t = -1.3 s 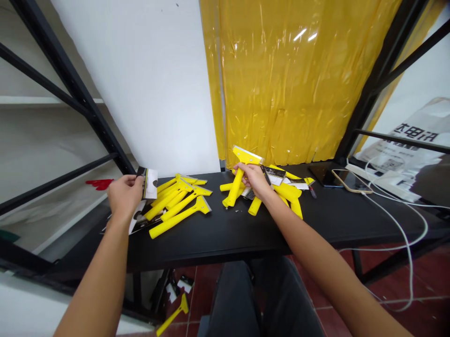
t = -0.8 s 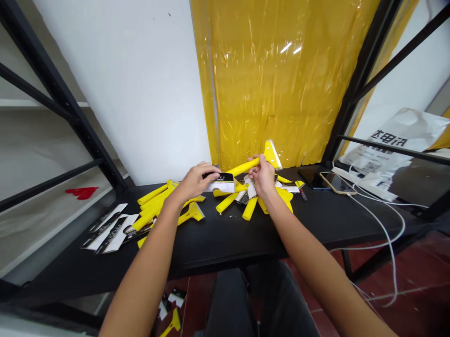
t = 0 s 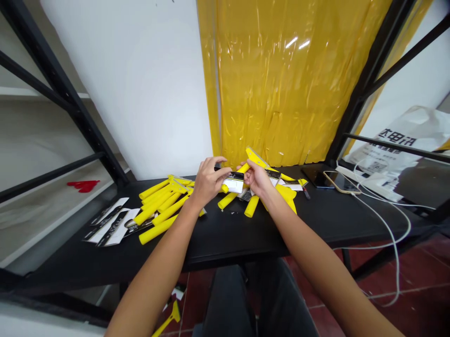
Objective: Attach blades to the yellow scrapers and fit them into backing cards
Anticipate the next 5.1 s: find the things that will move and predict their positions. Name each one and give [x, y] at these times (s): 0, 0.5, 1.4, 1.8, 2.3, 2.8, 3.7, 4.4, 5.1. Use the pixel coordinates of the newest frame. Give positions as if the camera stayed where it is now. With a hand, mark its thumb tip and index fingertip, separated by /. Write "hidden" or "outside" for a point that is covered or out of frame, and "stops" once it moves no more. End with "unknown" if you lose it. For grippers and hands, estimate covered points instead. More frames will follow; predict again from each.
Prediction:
yellow scraper: [246, 167] [243, 169] [244, 159] [238, 157] [235, 161] [229, 175] [213, 191] [207, 195] [207, 198]
black and white backing card: [233, 182] [236, 181] [230, 165] [223, 163] [226, 171] [232, 177] [224, 168] [209, 169] [211, 170]
left hand: [228, 173]/[233, 172] [231, 175]/[236, 170] [227, 166]/[228, 172] [222, 166]/[223, 169] [225, 173]/[227, 175] [234, 179]/[232, 189] [229, 171]/[229, 176] [216, 171]/[214, 174] [213, 170]/[205, 170]
right hand: [247, 159]/[243, 163] [243, 160]/[239, 165] [252, 153]/[250, 155] [260, 153]/[259, 152] [255, 155]/[254, 154] [250, 156]/[249, 157] [241, 161]/[233, 166] [219, 188]/[217, 181] [210, 219]/[203, 201]

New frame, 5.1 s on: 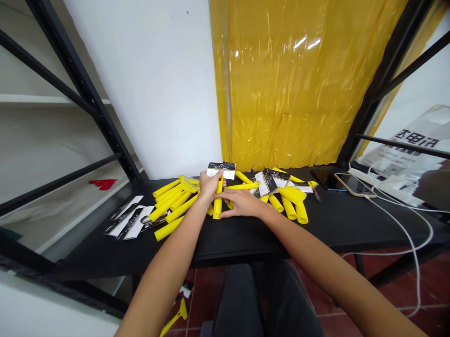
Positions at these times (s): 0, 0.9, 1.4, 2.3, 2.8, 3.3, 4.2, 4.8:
black and white backing card: [221, 170] [223, 182] [221, 185] [221, 185] [221, 185] [221, 185] hidden hidden
yellow scraper: hidden hidden [182, 188] [195, 162] [231, 179] [261, 153] [264, 159] [265, 161]
black and white backing card: hidden hidden hidden hidden hidden [139, 212] [228, 169] [232, 173]
left hand: [223, 170]/[215, 171] [214, 178]/[207, 176] [199, 188]/[194, 184] [200, 157]/[196, 149] [214, 170]/[211, 156] [157, 208]/[144, 213] [230, 156]/[230, 159] [229, 162]/[226, 160]
right hand: [220, 218]/[213, 200] [218, 219]/[216, 210] [217, 218]/[218, 210] [216, 204]/[215, 191] [226, 184]/[227, 187] [255, 153]/[254, 154] [260, 154]/[258, 158] [259, 156]/[258, 158]

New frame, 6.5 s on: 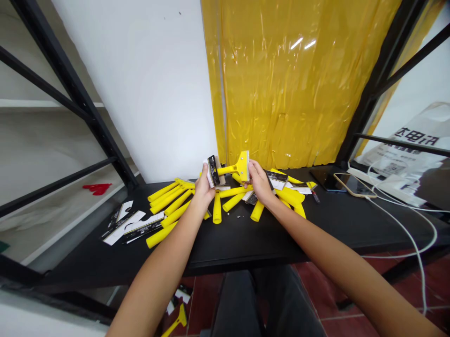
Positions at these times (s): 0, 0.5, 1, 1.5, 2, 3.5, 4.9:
yellow scraper: [231, 169] [227, 172] [223, 178] [220, 170] [220, 170] [239, 182] [228, 188]
black and white backing card: hidden [230, 173] [240, 176] [241, 174] [243, 173] [252, 166] [245, 186]
right hand: [248, 163]/[243, 163] [250, 165]/[244, 161] [246, 165]/[238, 164] [249, 163]/[243, 167] [250, 162]/[249, 169] [258, 160]/[255, 157] [245, 174]/[244, 174]

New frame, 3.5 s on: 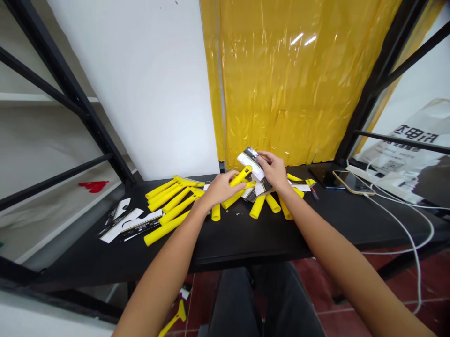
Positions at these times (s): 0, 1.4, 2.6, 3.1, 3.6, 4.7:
yellow scraper: [238, 179] [227, 186] [214, 193] stops
black and white backing card: [252, 163] [244, 184] [242, 191] [240, 197] stops
yellow scraper: [173, 225] [173, 225] [213, 184] [240, 182] [242, 181] [249, 162]
black and white backing card: [141, 229] [141, 229] [141, 229] [141, 229] [145, 224] [231, 171]
left hand: [246, 184]/[244, 177] [234, 184]/[229, 181] [212, 190]/[214, 180] [194, 199]/[195, 187] [148, 230]/[150, 215] [223, 166]/[224, 167]
right hand: [258, 158]/[255, 154] [245, 171]/[244, 172] [236, 180]/[237, 185] [247, 161]/[245, 171] [250, 158]/[246, 170] [253, 158]/[253, 158]

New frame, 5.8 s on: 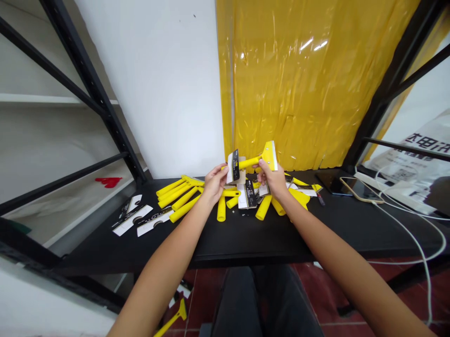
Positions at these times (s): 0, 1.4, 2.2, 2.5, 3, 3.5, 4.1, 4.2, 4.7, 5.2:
yellow scraper: [250, 162] [218, 175] [218, 175] [230, 168] [231, 178] [209, 198] [210, 203] stops
black and white backing card: [233, 167] [243, 176] [245, 175] [254, 168] [249, 171] [226, 178] [226, 183] stops
left hand: [229, 169]/[226, 165] [242, 174]/[239, 171] [239, 172]/[238, 171] [216, 160]/[218, 164] [236, 177]/[236, 178] [222, 181]/[220, 189] [219, 183]/[214, 186] [219, 182]/[214, 187] [196, 193]/[194, 188] [197, 191]/[195, 188]
right hand: [262, 160]/[260, 161] [245, 178]/[246, 180] [246, 174]/[254, 184] [255, 166]/[260, 174] [253, 167]/[253, 173] [255, 166]/[252, 169] [253, 169]/[250, 171] stops

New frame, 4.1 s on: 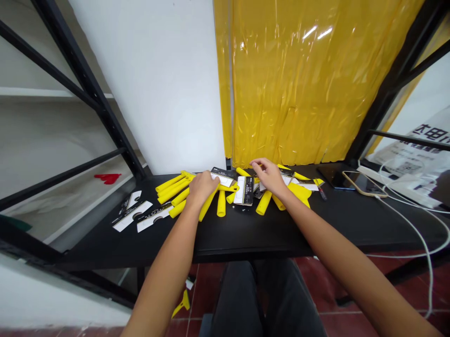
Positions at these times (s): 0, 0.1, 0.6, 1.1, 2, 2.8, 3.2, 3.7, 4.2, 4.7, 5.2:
yellow scraper: [181, 197] [181, 197] [185, 192] [186, 188] [248, 165] [263, 165] [266, 165] [273, 150] [272, 148] [267, 150] [264, 152]
black and white backing card: [154, 217] [154, 217] [154, 217] [154, 217] [154, 217] [158, 213] [155, 207] [234, 159] [237, 158] [239, 160] [242, 157]
left hand: [218, 178]/[213, 182] [218, 177]/[213, 182] [195, 188]/[193, 184] [196, 186]/[194, 183] [242, 175]/[245, 166] [158, 221]/[159, 207] [153, 217]/[154, 200] [232, 163]/[229, 154] [233, 162]/[230, 157] [232, 163]/[228, 160] [236, 162]/[233, 158]
right hand: [253, 164]/[250, 166] [253, 164]/[250, 166] [252, 165]/[249, 167] [251, 166]/[248, 168] [248, 164]/[247, 167] [257, 155]/[253, 161] [258, 153]/[254, 160] [268, 148]/[265, 150] [272, 147]/[270, 149] [275, 146]/[272, 149] [270, 149]/[267, 150]

